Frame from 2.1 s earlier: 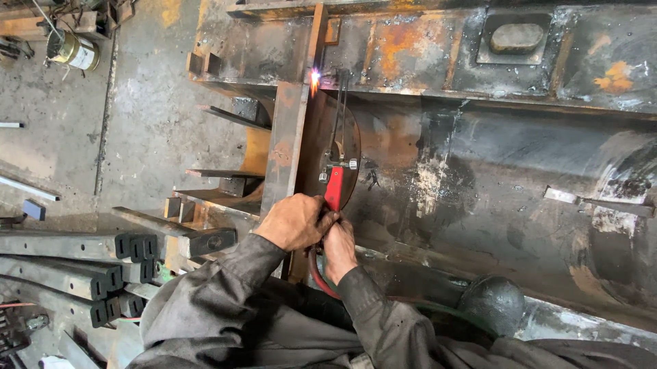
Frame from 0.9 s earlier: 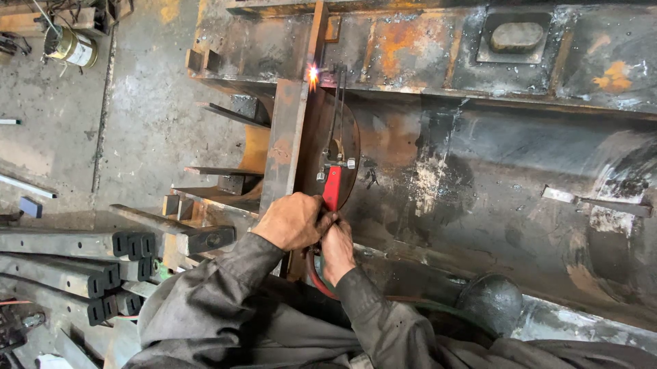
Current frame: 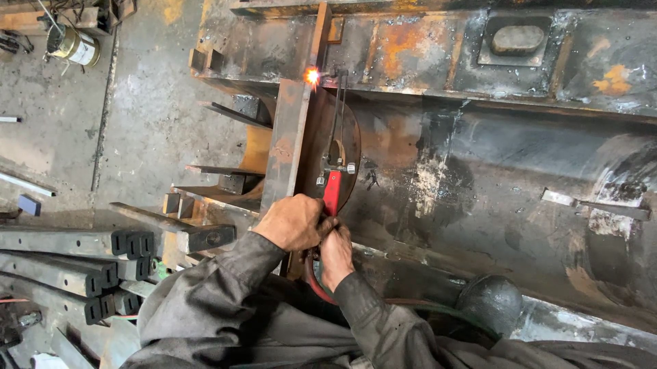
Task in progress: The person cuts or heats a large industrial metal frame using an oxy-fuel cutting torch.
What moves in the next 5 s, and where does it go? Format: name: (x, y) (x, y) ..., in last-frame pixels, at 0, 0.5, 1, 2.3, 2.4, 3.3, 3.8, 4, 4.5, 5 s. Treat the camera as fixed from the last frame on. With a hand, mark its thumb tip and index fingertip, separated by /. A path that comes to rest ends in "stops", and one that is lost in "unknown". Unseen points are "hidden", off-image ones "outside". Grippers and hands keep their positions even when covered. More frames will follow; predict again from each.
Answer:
left hand: (336, 222)/(312, 219) (337, 226)/(322, 221) (344, 227)/(329, 222) (342, 222)/(322, 220) (344, 222)/(322, 218) (340, 216)/(324, 212) (331, 215)/(318, 216) stops
right hand: (326, 216)/(315, 220) (333, 223)/(320, 224) (345, 215)/(332, 214) (337, 215)/(328, 215) (338, 213)/(329, 211) (335, 210)/(325, 208) stops

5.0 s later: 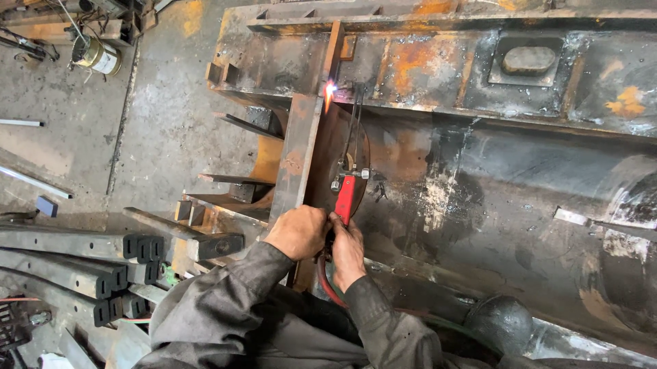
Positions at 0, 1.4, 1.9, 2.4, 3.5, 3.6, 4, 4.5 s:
left hand: (328, 226)/(319, 227) (329, 226)/(318, 229) (328, 230)/(316, 232) (328, 233)/(315, 233) (327, 234)/(313, 235) (327, 235)/(313, 236) (328, 229)/(314, 228) (334, 200)/(324, 191)
right hand: (335, 216)/(333, 212) (336, 217)/(336, 215) (336, 219)/(330, 216) (335, 220)/(328, 218) (334, 222)/(327, 219) (334, 222)/(326, 220) (333, 222)/(325, 219) (329, 225)/(320, 224)

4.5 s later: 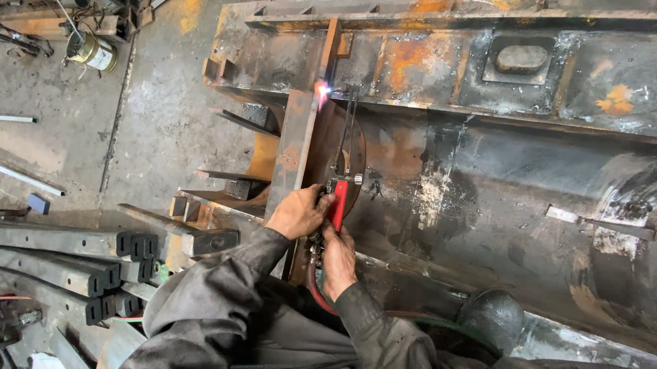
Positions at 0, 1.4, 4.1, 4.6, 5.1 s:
red-handled oxy-fuel cutting torch: (342, 183) (348, 176) (361, 173) (364, 170) (351, 179)
left hand: (332, 197)/(322, 188) (340, 196)/(327, 180) (363, 191)/(364, 190) (370, 186)/(367, 185) (371, 190)/(365, 191)

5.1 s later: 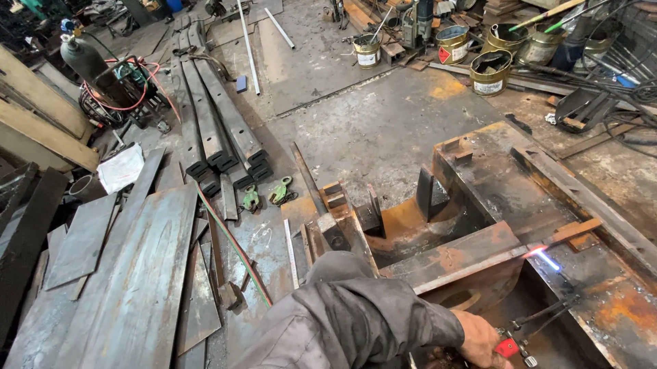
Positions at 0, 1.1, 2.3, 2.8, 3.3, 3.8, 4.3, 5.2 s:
left hand: outside/(491, 356) outside/(481, 355) outside/(480, 341) outside/(479, 338) outside/(478, 339) outside/(475, 339) outside/(472, 340) outside/(472, 347)
right hand: (406, 332)/(388, 324) (473, 364)/(460, 346) (472, 364)/(453, 350) (471, 362)/(452, 350) (469, 361)/(449, 350) (469, 361)/(450, 350) (465, 362)/(445, 350) (470, 365)/(446, 349)

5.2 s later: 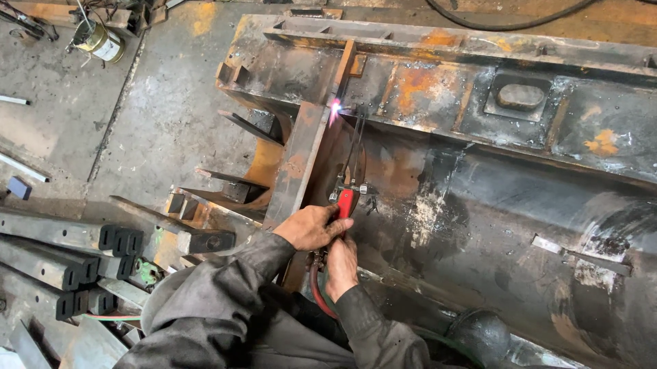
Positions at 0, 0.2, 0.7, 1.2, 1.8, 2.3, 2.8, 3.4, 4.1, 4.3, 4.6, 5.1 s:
left hand: (351, 223)/(336, 209) (350, 223)/(336, 208) (350, 224)/(334, 221) (350, 224)/(331, 223) (350, 223)/(331, 224) (349, 222)/(333, 215) (348, 221)/(334, 204) stops

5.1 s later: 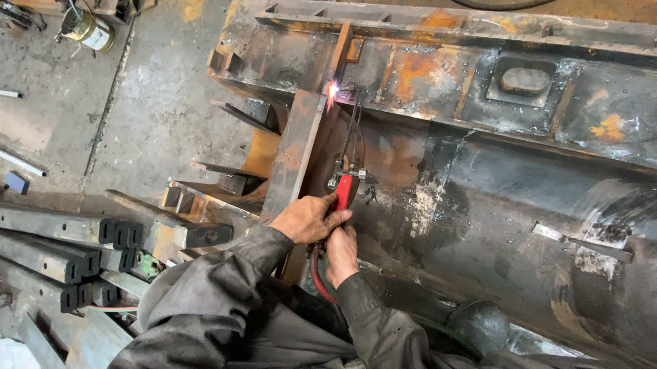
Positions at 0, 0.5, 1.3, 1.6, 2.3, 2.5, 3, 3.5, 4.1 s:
red-handled oxy-fuel cutting torch: (346, 179) (346, 178) (345, 177) (343, 178) (344, 180) (344, 180) (346, 177) (358, 141) (362, 138)
left hand: (349, 214)/(333, 195) (349, 216)/(332, 194) (350, 216)/(333, 194) (349, 216)/(333, 198) (350, 217)/(330, 212) (350, 217)/(329, 212) (354, 219)/(328, 213) (385, 192)/(357, 161) (387, 155)/(376, 161)
right hand: (335, 216)/(326, 218) (336, 215)/(328, 216) (337, 214)/(329, 217) (336, 213)/(327, 215) (334, 212)/(321, 219) (333, 213)/(320, 220) (345, 211)/(327, 216) (391, 192)/(401, 182) (405, 192)/(415, 180)

